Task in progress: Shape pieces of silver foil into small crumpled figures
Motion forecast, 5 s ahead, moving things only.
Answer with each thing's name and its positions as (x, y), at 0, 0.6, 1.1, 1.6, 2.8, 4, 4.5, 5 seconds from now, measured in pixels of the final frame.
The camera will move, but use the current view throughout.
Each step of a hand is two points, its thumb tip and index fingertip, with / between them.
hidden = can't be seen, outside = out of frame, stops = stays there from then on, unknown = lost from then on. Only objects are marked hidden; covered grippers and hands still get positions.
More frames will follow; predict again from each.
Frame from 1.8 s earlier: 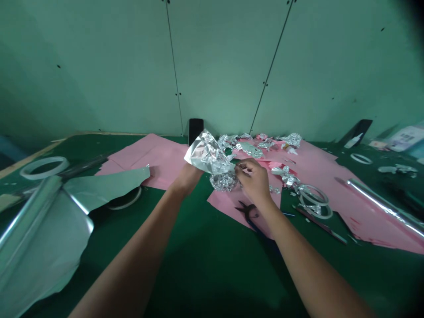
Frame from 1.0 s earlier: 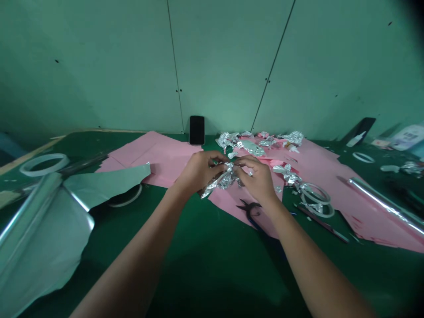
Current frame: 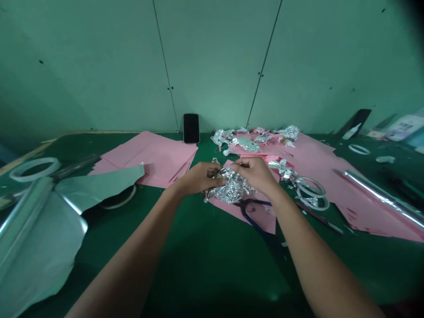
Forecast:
crumpled silver foil figure: (229, 186) (229, 175) (222, 176) (221, 171) (225, 184) (228, 179) (232, 176) (232, 176)
left hand: (229, 182)/(227, 177) (224, 163)/(221, 168) (224, 164)/(224, 164) (225, 169)/(226, 166) (216, 169)/(222, 164) (212, 154)/(212, 157) (227, 169)/(219, 146) (216, 158)/(214, 157)
right hand: (229, 166)/(230, 169) (233, 158)/(232, 160) (226, 163)/(224, 163) (226, 166)/(227, 171) (224, 171)/(221, 168) (232, 162)/(230, 162) (237, 156)/(236, 157) (238, 157)/(236, 159)

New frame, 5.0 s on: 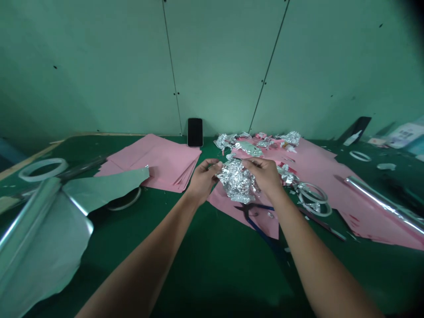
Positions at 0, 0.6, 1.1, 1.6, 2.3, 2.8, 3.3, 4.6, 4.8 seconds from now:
crumpled silver foil figure: (237, 180) (233, 181) (238, 175) (240, 173) (230, 185) (229, 183) (230, 185) (227, 182) (223, 181)
left hand: (221, 162)/(219, 161) (220, 161)/(226, 158) (217, 162)/(218, 158) (226, 168)/(224, 153) (227, 172)/(228, 168) (225, 172)/(224, 171) (226, 172)/(227, 172) (226, 166)/(224, 155) (211, 159)/(211, 151)
right hand: (243, 161)/(241, 163) (239, 166)/(236, 164) (248, 159)/(246, 158) (250, 157)/(249, 156) (237, 166)/(232, 161) (236, 170)/(234, 169) (236, 167)/(234, 169) (238, 167)/(236, 157) (251, 166)/(249, 159)

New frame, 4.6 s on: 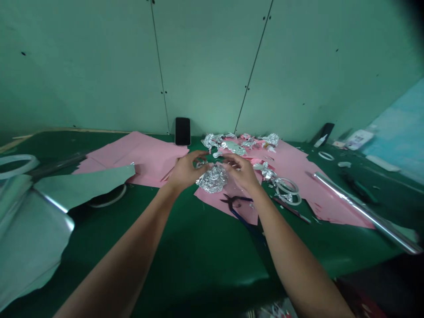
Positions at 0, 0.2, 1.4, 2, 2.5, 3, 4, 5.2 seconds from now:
left hand: (211, 164)/(209, 154) (198, 156)/(198, 150) (175, 214)/(175, 206) (215, 165)/(213, 159) (214, 165)/(210, 172) (214, 167)/(213, 166) (202, 168)/(200, 165) (212, 168)/(210, 164)
right hand: (223, 165)/(221, 156) (234, 163)/(232, 158) (241, 214)/(250, 195) (218, 173)/(219, 168) (224, 171)/(222, 166) (228, 170)/(225, 164) (208, 169)/(208, 168) (212, 169)/(213, 171)

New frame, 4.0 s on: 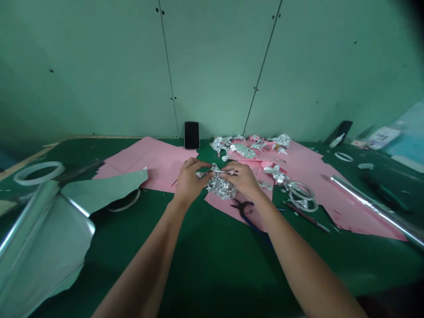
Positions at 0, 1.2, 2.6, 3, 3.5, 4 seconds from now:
crumpled silver foil figure: (220, 182) (223, 175) (226, 184) (227, 174) (226, 184) (227, 181)
left hand: (213, 172)/(211, 168) (223, 172)/(221, 168) (222, 177)/(222, 168) (213, 162)/(211, 146) (220, 176)/(219, 172) (226, 174)/(221, 178)
right hand: (219, 172)/(219, 171) (223, 172)/(224, 175) (228, 172)/(226, 173) (226, 173)/(226, 174) (229, 171)/(230, 175) (233, 167)/(231, 169)

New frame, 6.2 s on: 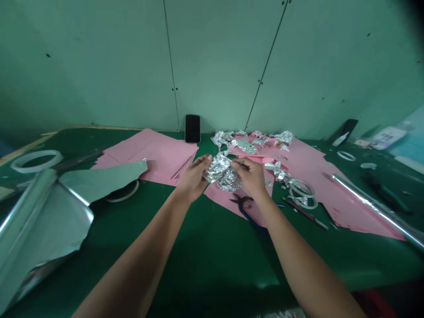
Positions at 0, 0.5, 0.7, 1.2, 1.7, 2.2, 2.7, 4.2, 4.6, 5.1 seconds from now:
crumpled silver foil figure: (222, 173) (222, 176) (223, 176) (220, 172) (226, 160) (222, 165) (226, 161) (220, 183) (219, 185) (220, 188)
left hand: (211, 157)/(213, 158) (204, 157)/(203, 157) (205, 158)/(204, 154) (195, 159)/(199, 161) (223, 166)/(221, 172) (213, 166)/(216, 165) (214, 164)/(214, 162) (222, 163)/(220, 165) (221, 163)/(219, 167) (224, 165)/(220, 170)
right hand: (232, 163)/(230, 163) (241, 159)/(236, 156) (246, 160)/(242, 161) (228, 166)/(230, 169) (241, 156)/(245, 166) (239, 159)/(244, 167) (242, 157)/(247, 166) (230, 166)/(227, 163) stops

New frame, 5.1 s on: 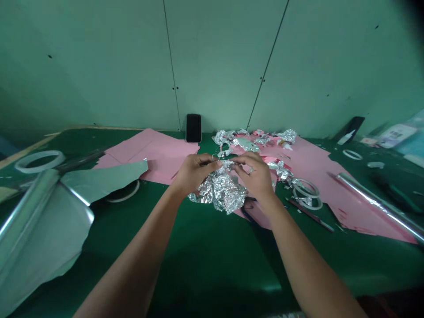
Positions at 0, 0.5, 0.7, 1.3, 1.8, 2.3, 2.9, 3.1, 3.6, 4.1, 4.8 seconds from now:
crumpled silver foil figure: (221, 187) (224, 173) (224, 174) (223, 166) (225, 170) (225, 167) (223, 175) (221, 178) stops
left hand: (225, 163)/(221, 169) (222, 159)/(222, 162) (222, 161)/(222, 162) (219, 159)/(218, 161) (219, 156)/(217, 159) (220, 160)/(222, 161) (220, 160)/(219, 162) (222, 161)/(221, 163) (223, 163)/(225, 160) (220, 166)/(218, 164) (226, 178)/(224, 168)
right hand: (232, 164)/(229, 161) (235, 163)/(235, 157) (234, 162)/(232, 158) (234, 161)/(239, 164) (235, 163)/(238, 165) (237, 160)/(243, 163) (236, 160)/(236, 150) (230, 166)/(230, 162) stops

